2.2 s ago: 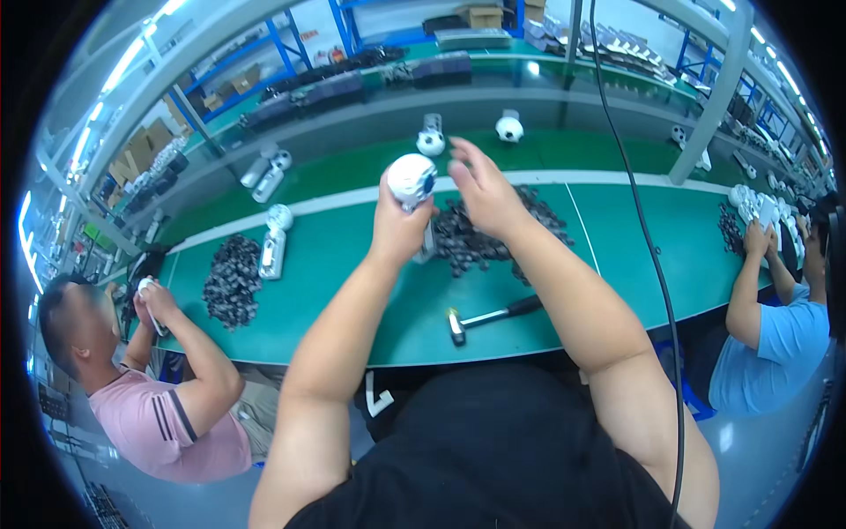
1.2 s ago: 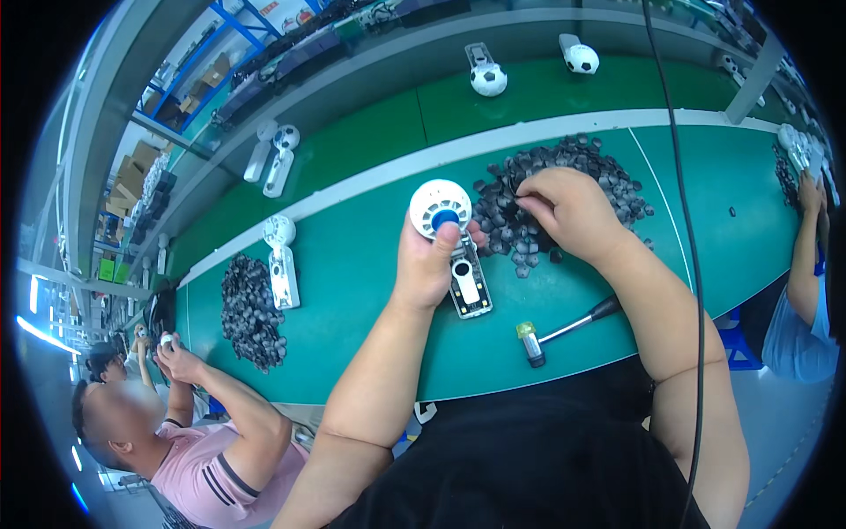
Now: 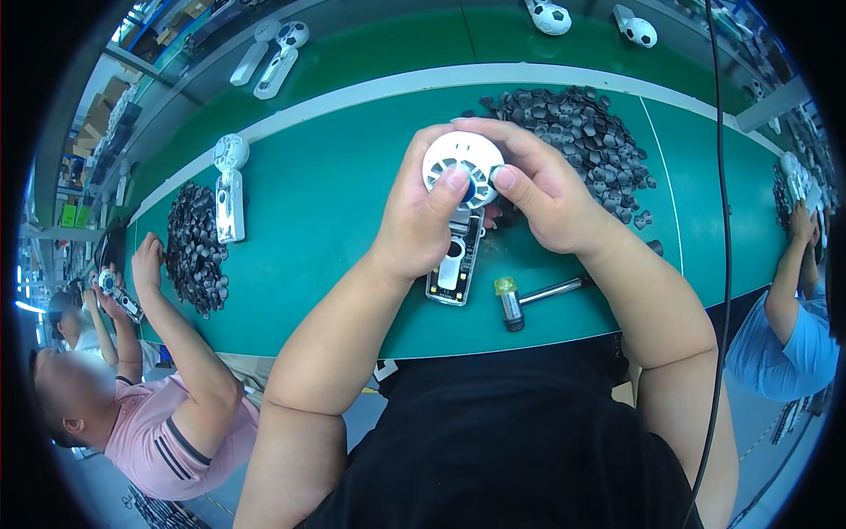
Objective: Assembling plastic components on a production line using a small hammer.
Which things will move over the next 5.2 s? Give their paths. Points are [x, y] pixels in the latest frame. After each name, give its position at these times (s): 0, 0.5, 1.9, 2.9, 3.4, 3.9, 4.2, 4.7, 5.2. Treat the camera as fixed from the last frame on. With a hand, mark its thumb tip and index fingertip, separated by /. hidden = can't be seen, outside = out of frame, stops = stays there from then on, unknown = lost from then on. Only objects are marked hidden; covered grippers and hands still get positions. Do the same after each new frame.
white handheld fan with ball head: [457, 216] [414, 190] [430, 194] [442, 214] [448, 218] [479, 296] [367, 29] [428, 102] [449, 113]
black pentagon plastic piece: [496, 176] [427, 120] hidden hidden hidden hidden hidden hidden hidden
black pentagon plastic piece: hidden hidden [511, 182] [486, 187] [487, 206] hidden hidden hidden hidden
black pentagon plastic piece: hidden hidden hidden hidden hidden hidden hidden [497, 166] [491, 186]
left hand: [462, 162]/[473, 134] [410, 116]/[428, 118] [473, 168]/[443, 121] [487, 221]/[472, 154] [491, 229]/[478, 165] [503, 314]/[514, 254] [305, 87]/[361, 64] [448, 133]/[450, 111] [478, 156]/[452, 106]
right hand: [487, 175]/[456, 140] [513, 163]/[506, 141] [510, 181]/[520, 170] [489, 195]/[483, 178] [483, 208]/[454, 148] [514, 197]/[520, 189] [503, 201]/[523, 192] [501, 174]/[508, 163] [487, 190]/[503, 169]

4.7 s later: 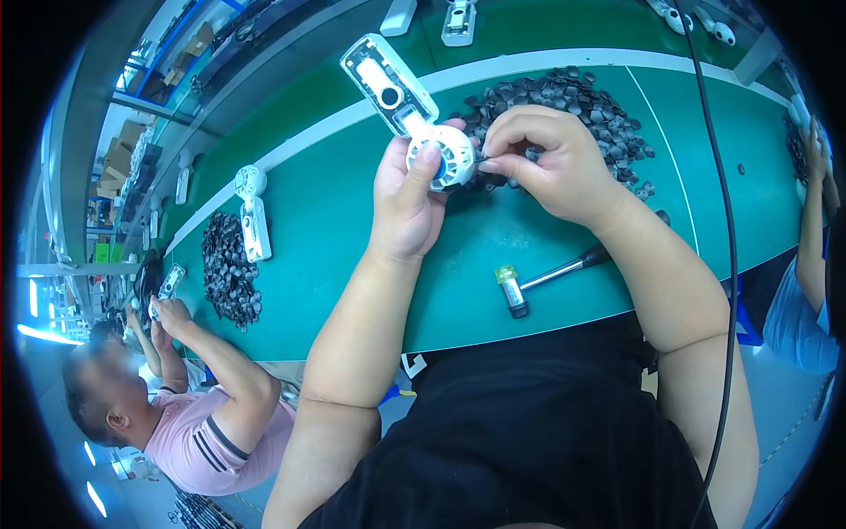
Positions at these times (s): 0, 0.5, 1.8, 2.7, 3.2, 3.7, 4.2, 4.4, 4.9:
white handheld fan with ball head: [407, 112] [426, 120] [411, 123] [387, 113] [411, 103] [402, 101] [407, 105] [415, 106] [455, 111]
small hammer with black handle: [555, 274] [555, 274] [530, 182] [531, 277] stops
black pentagon plastic piece: [480, 160] [477, 180] [426, 136] [425, 129] [453, 147] [453, 146] [456, 150] [466, 153] hidden
black pentagon plastic piece: hidden hidden hidden hidden hidden hidden [515, 186] [512, 178] [512, 152]
left hand: [427, 139]/[432, 116] [457, 155]/[432, 111] [376, 127]/[427, 114] [375, 120]/[412, 106] [413, 137]/[433, 111] [417, 137]/[426, 108] [420, 141]/[429, 111] [433, 146]/[434, 109] [479, 176]/[469, 123]
right hand: [484, 168]/[491, 156] [471, 185]/[487, 162] [554, 232]/[550, 220] [548, 195]/[555, 185] [541, 183]/[535, 166] [550, 189]/[542, 169] [533, 199]/[531, 186] [516, 186]/[516, 177] [524, 155]/[525, 151]

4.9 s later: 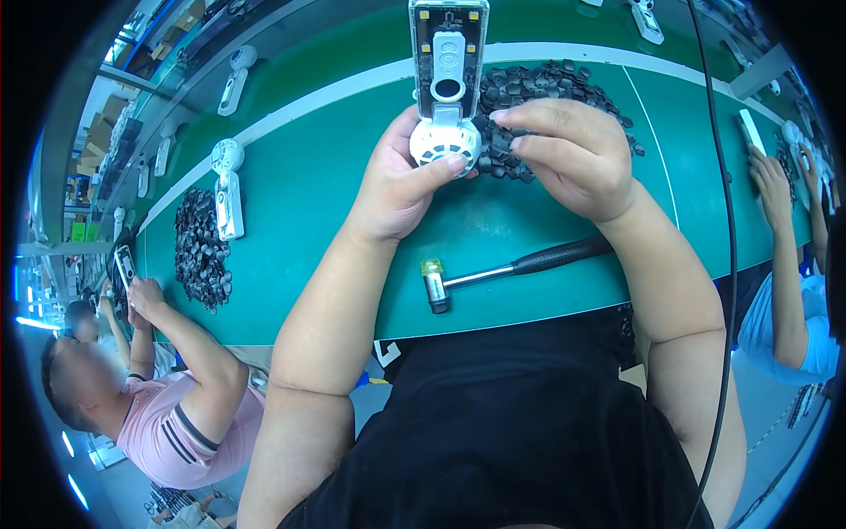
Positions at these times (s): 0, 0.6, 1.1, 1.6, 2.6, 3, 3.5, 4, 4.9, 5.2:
white handheld fan with ball head: [447, 90] [495, 116] [393, 81] [423, 88] [477, 94] [466, 164] [439, 92] [459, 84] [507, 73] outside
small hammer with black handle: [513, 268] [513, 268] [524, 222] [504, 250] [500, 277] [500, 277] [500, 277] [495, 137] [522, 254] [522, 254]
black pentagon plastic piece: [504, 135] [485, 165] hidden hidden hidden hidden hidden hidden hidden hidden
left hand: [467, 158]/[459, 105] [490, 181]/[478, 130] [365, 101]/[418, 97] [341, 110]/[440, 100] [465, 148]/[439, 107] [499, 196]/[482, 145] [433, 124]/[423, 100] [472, 146]/[440, 106] [456, 135]/[431, 107] [426, 118]/[413, 103]
right hand: [516, 140]/[517, 135] [485, 155]/[487, 126] [533, 277]/[531, 239] [504, 258]/[510, 244] [486, 184]/[495, 175] [495, 158]/[503, 150] [494, 283]/[490, 250] [490, 163]/[500, 163] [536, 51]/[546, 21] [492, 20]/outside

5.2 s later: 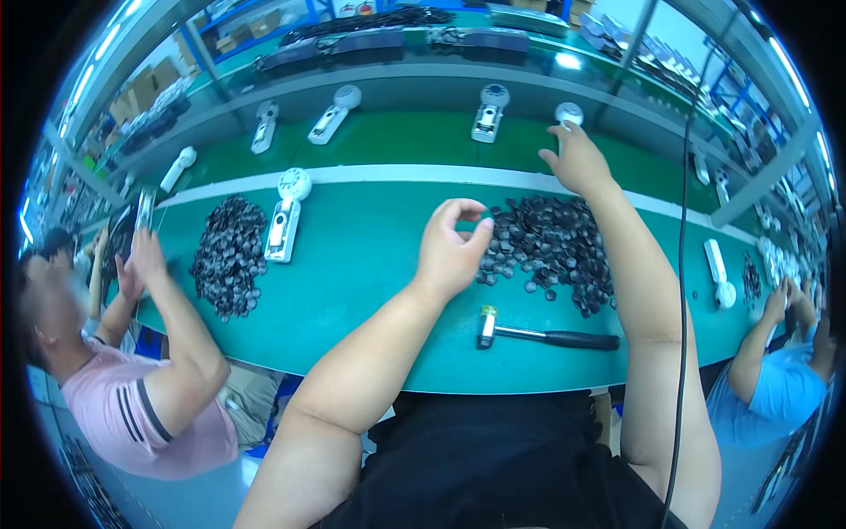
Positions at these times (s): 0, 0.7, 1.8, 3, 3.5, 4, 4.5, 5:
white handheld fan with ball head: [568, 119] [649, 190] stops
white handheld fan with ball head: [489, 114] [477, 175] [472, 251] [467, 257] [460, 252] [473, 263] stops
small hammer with black handle: [545, 336] [545, 336] [545, 336] [526, 332] [544, 300] [626, 255] [526, 328] [526, 328]
left hand: [487, 222]/[479, 206] [443, 179]/[471, 181] [490, 210]/[480, 203] [471, 193]/[484, 212] [442, 180]/[477, 209] [468, 187]/[499, 221] [474, 188]/[484, 206] [484, 198]/[484, 211]
right hand: [544, 153]/[552, 130] [530, 202]/[519, 184] [513, 270]/[515, 264] [528, 330]/[535, 315] [550, 316]/[559, 307] [581, 256]/[571, 266] [505, 309]/[514, 295] [505, 268]/[510, 263]

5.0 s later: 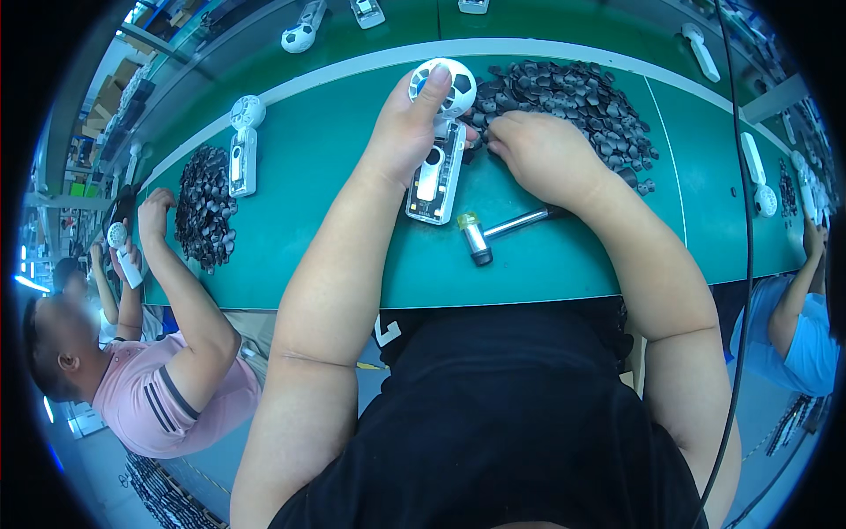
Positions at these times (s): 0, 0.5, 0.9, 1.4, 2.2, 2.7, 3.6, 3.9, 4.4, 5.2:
white handheld fan with ball head: [438, 142] [445, 144] [450, 145] [450, 146] [453, 146] [454, 153] [469, 175] [464, 174] [448, 162] [452, 160]
small hammer with black handle: [526, 220] [526, 220] [526, 220] [526, 220] [526, 220] [526, 220] [526, 220] [526, 220] [520, 226] [622, 110]
black pentagon plastic piece: hidden hidden [515, 103] [530, 106] [534, 121] [526, 126] [513, 153] [507, 147] [480, 113] [480, 110]
left hand: [443, 62]/[458, 83] [466, 75]/[464, 84] [491, 103]/[464, 81] [498, 112]/[464, 85] [502, 122]/[472, 85] [505, 137]/[476, 88] [524, 187]/[502, 124] [526, 172]/[501, 123] [495, 125]/[482, 103] [492, 131]/[478, 96]
right hand: [497, 148]/[503, 142] [508, 141]/[506, 130] [524, 109]/[523, 93] [535, 113]/[545, 105] [548, 129]/[549, 128] [544, 137]/[539, 133] [516, 154]/[530, 144] [513, 151]/[523, 141] [536, 228]/[539, 208] [621, 133]/[586, 125]

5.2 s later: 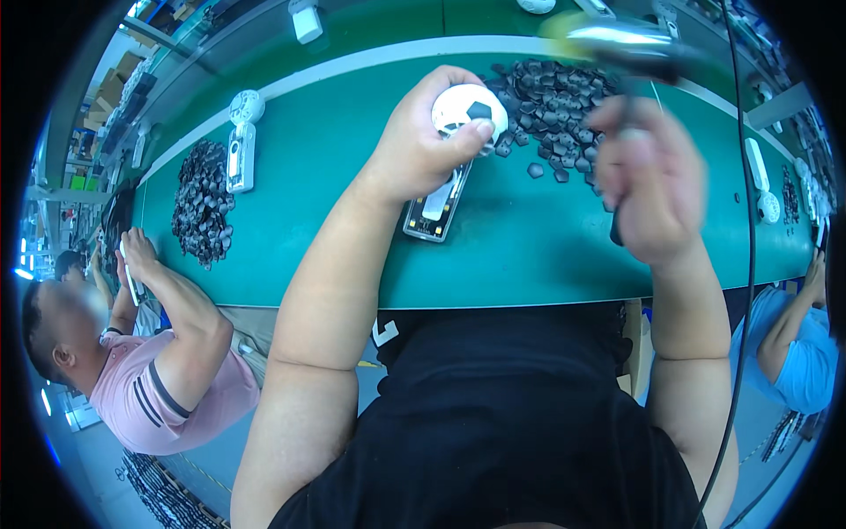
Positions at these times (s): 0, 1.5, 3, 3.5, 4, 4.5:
white handheld fan with ball head: [451, 161] [429, 68] [474, 90] [448, 77] [434, 73] [392, 68]
small hammer with black handle: [627, 112] [580, 236] [580, 236] [703, 186] [501, 179] [498, 219]
black pentagon plastic piece: hidden [532, 122] [495, 138] [469, 103] hidden hidden
left hand: [491, 133]/[478, 97] [421, 78]/[448, 75] [497, 119]/[484, 84] [429, 70]/[464, 73] [415, 81]/[440, 74] [383, 81]/[406, 70]
right hand: [625, 137]/[589, 127] [546, 142]/[555, 135] [543, 167]/[559, 151] [603, 180]/[594, 175] [511, 202]/[519, 188] [491, 145]/[497, 137]

